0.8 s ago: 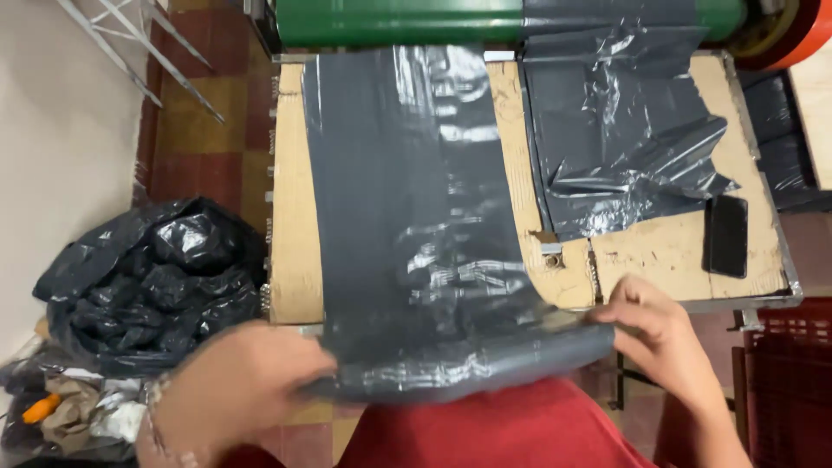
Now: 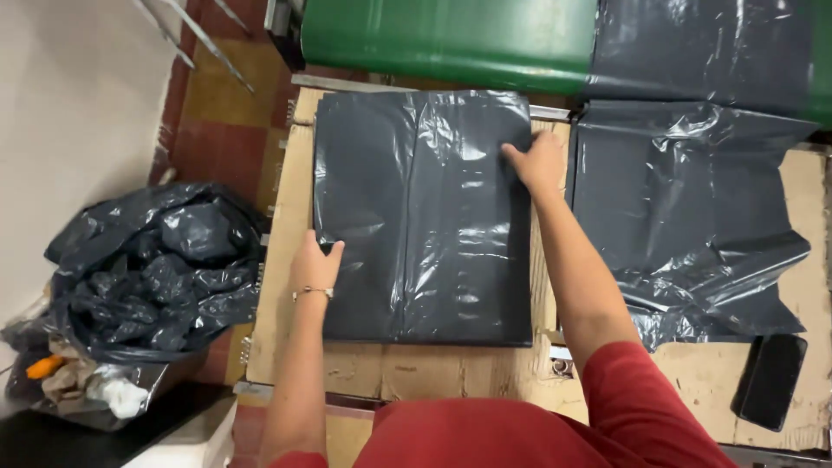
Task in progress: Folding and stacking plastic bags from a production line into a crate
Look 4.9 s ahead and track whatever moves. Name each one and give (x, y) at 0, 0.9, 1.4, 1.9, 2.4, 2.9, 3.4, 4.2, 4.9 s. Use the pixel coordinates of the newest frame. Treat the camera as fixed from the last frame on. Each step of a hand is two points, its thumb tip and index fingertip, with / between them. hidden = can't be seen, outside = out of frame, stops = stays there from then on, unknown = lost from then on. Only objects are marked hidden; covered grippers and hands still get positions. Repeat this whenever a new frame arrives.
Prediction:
dark gray plastic bag: (424, 217) (413, 265) (426, 284) (417, 301) (448, 317) (388, 297) (377, 293) stops
dark gray plastic bag: (689, 208) (689, 208) (689, 208) (689, 208) (689, 208) (689, 208) (674, 217) (669, 224) (680, 337)
black smartphone: (770, 381) (770, 381) (770, 381) (770, 381) (770, 381) (770, 381) (792, 364) (789, 372) (789, 372)
left hand: (342, 242)/(319, 237) (359, 238)/(350, 243) (381, 240)/(363, 216) (361, 365)/(350, 321) (381, 291)/(394, 302) (368, 271)/(349, 252) (663, 310)/(694, 290) (637, 364)/(633, 315) outside/(569, 458)
right hand: (508, 145)/(535, 140) (517, 274)/(506, 268) (495, 286)/(485, 276) (463, 312)/(474, 275) (455, 382)/(462, 392) (675, 386)/(712, 384) (775, 378)/outside (763, 296)/(751, 278) outside

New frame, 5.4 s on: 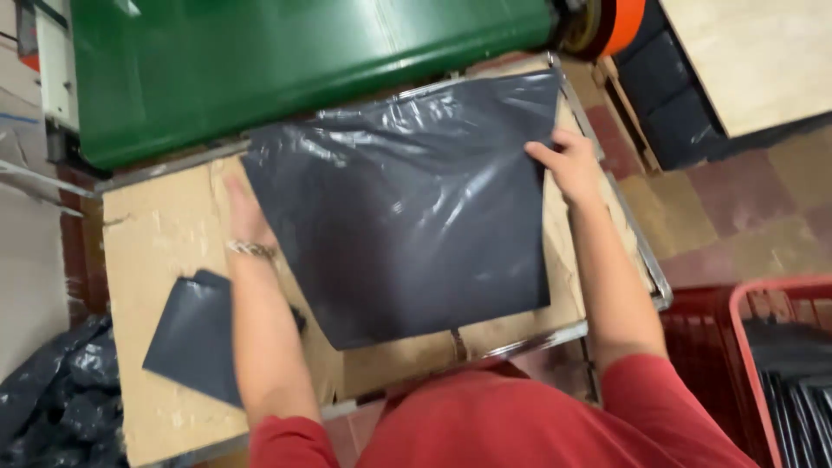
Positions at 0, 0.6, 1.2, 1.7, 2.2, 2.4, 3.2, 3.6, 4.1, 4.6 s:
dark gray plastic bag: (198, 335) (198, 335) (198, 335) (198, 335) (198, 335) (198, 335) (198, 335) (198, 335) (224, 345) (193, 385)
dark gray plastic bag: (416, 208) (421, 196) (424, 200) (435, 253) (436, 254) (460, 280) (496, 259) (453, 283) (386, 349) (236, 336)
left hand: (227, 172)/(287, 167) (336, 203)/(324, 211) (343, 203)/(369, 204) (348, 229)/(332, 221) (420, 342)/(413, 341) (450, 303)/(450, 301) (449, 244)/(440, 240) (316, 318)/(299, 298) (171, 329)/(166, 325) (151, 353)/(147, 338)
right hand: (531, 146)/(542, 150) (469, 118)/(495, 108) (478, 127)/(478, 118) (525, 265)/(513, 255) (429, 333)/(416, 309) (463, 360)/(448, 339) (523, 294)/(523, 293) (473, 282)/(477, 257) (389, 346)/(396, 331) (232, 351)/(239, 341)

